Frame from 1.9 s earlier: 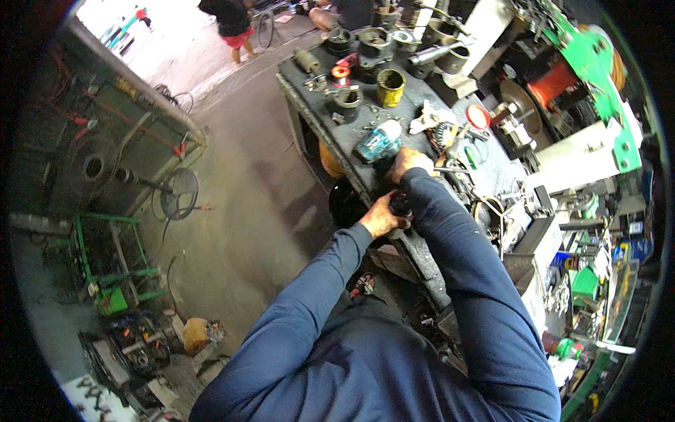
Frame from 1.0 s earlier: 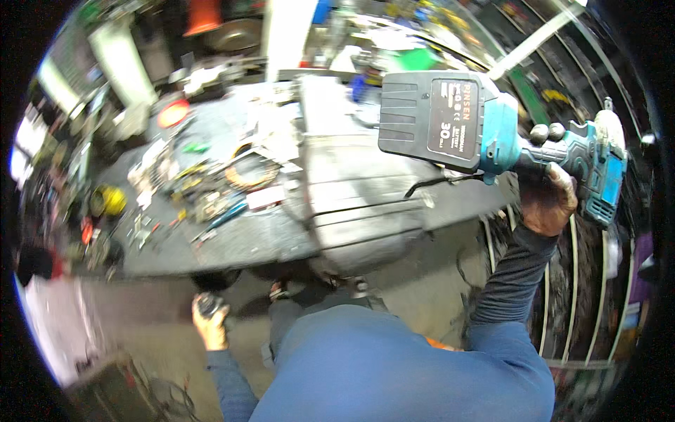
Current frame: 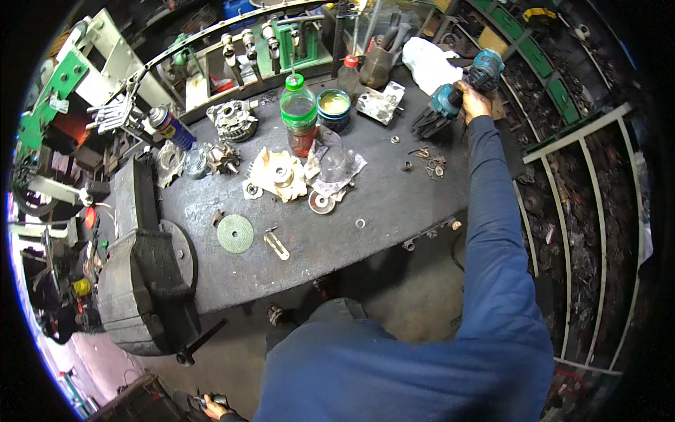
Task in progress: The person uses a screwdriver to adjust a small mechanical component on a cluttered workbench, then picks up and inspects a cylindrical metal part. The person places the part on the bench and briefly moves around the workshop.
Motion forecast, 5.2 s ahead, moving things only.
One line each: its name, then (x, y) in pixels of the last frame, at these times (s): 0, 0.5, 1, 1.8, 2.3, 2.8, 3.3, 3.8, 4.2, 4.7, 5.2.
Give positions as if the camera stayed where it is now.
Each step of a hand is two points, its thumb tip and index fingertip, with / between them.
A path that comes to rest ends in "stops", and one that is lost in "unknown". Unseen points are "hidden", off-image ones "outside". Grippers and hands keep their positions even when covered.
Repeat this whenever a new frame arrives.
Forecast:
teal cordless impact wrench: (456, 97) (434, 109) stops
cylindrical metal solenoid with black terminal cap: (214, 401) (188, 415) (113, 337) (118, 292) (107, 297) (109, 297) (112, 304) (116, 299) (116, 299) (114, 298) (112, 309)
steel vise handle bar: (202, 341) (202, 341) (200, 342) (196, 343) (217, 330) (159, 360) (213, 350) (228, 334) (219, 344) (138, 364) (191, 360)
dark-handled screwdriver: hidden hidden (339, 164) (345, 217) stops
small metal plunger: hidden hidden (147, 366) (186, 341) (195, 344) (205, 347) (216, 350) (238, 344) (233, 352) (171, 351) hidden
left hand: (201, 394)/(197, 395) outside/(171, 408) (110, 337)/(99, 328) (193, 338)/(184, 334) (220, 324)/(233, 320) (178, 349)/(164, 341) (209, 346)/(203, 335) (226, 347)/(217, 331) (217, 355)/(203, 337) (193, 360)/(180, 344) (203, 359)/(192, 350)
right hand: (456, 83)/(460, 86) (394, 168)/(387, 158) (347, 182)/(352, 160) (123, 314)/(108, 279) (116, 325)/(100, 289) (121, 322)/(102, 285) (124, 325)/(104, 291) (126, 316)/(106, 288) (126, 317)/(105, 290) (127, 321)/(110, 295) (124, 334)/(110, 308)

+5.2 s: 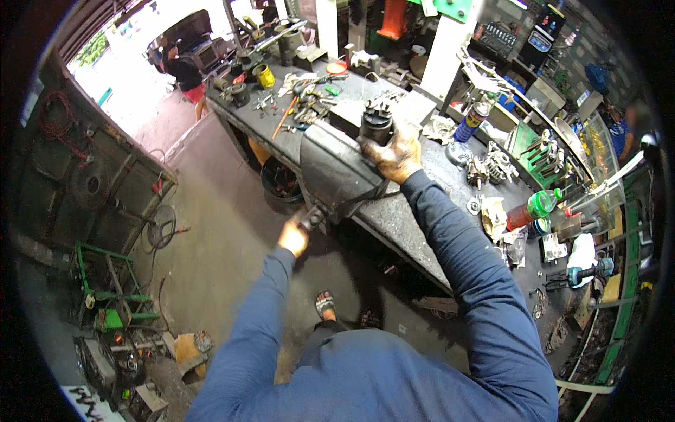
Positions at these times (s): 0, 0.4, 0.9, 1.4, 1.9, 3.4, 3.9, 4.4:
cylindrical metal solenoid with black terminal cap: (377, 123) (359, 118) (365, 132) (375, 138) (380, 137) (378, 142) (371, 140) (369, 142)
steel vise handle bar: (309, 218) (299, 219) (344, 252) (367, 255) (266, 168) (368, 267) (302, 233) (302, 241)
small metal plunger: hidden hidden hidden (326, 256) (293, 188) hidden hidden hidden
left hand: (305, 230)/(304, 216) (287, 220)/(286, 215) (311, 244)/(312, 237) (325, 252)/(332, 242) (301, 219)/(310, 207) (372, 288)/(371, 267) (297, 227)/(303, 227) (300, 226)/(308, 230)
right hand: (354, 140)/(369, 119) (350, 139)/(366, 113) (353, 153)/(364, 119) (366, 158)/(373, 118) (369, 162)/(373, 125) (366, 158)/(371, 125) (362, 163)/(373, 131) (352, 167)/(369, 127)

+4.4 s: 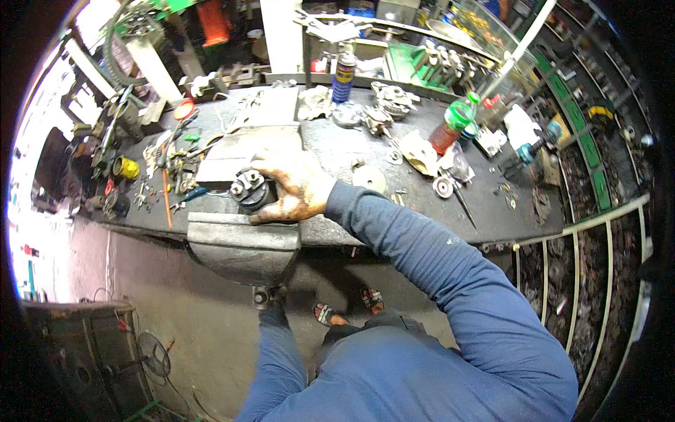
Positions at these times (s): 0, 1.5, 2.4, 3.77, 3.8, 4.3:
steel vise handle bar: (264, 298) (240, 287) stops
small metal plunger: hidden (260, 345) (187, 335) (164, 284) (160, 283) (179, 263)
left hand: (251, 279)/(261, 276) (262, 338)/(259, 342) (186, 329)/(187, 330) (170, 278)/(172, 281) (167, 278)/(171, 281) (181, 262)/(181, 262)
right hand: (255, 222)/(243, 168) (265, 220)/(248, 161) (200, 288)/(190, 263) (204, 275)/(214, 256) (201, 272)/(212, 254) (240, 353)/(257, 347)

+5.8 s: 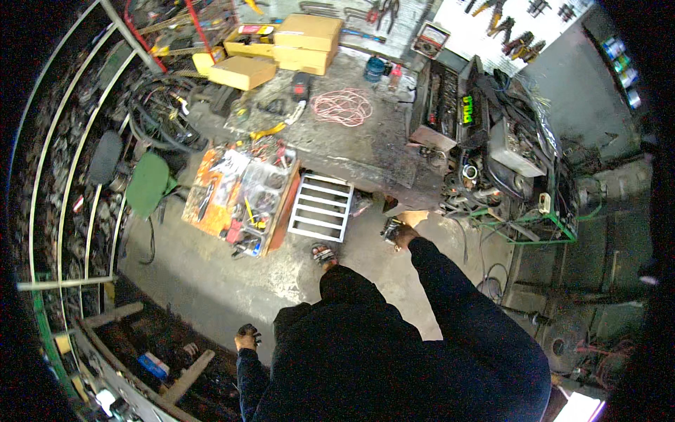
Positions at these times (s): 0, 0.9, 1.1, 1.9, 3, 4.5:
small metal plunger: (250, 333) (246, 338) (244, 346) (260, 301) (313, 310) (402, 406)
left hand: (249, 326)/(250, 325) (247, 328)/(245, 328) (246, 341)/(241, 344) (258, 293)/(260, 294) (317, 297)/(316, 300) (395, 409)/(399, 406)
right hand: (388, 239)/(388, 239) (377, 252)/(380, 251) (348, 223)/(352, 224) (407, 250)/(404, 249) (393, 199)/(392, 200) outside

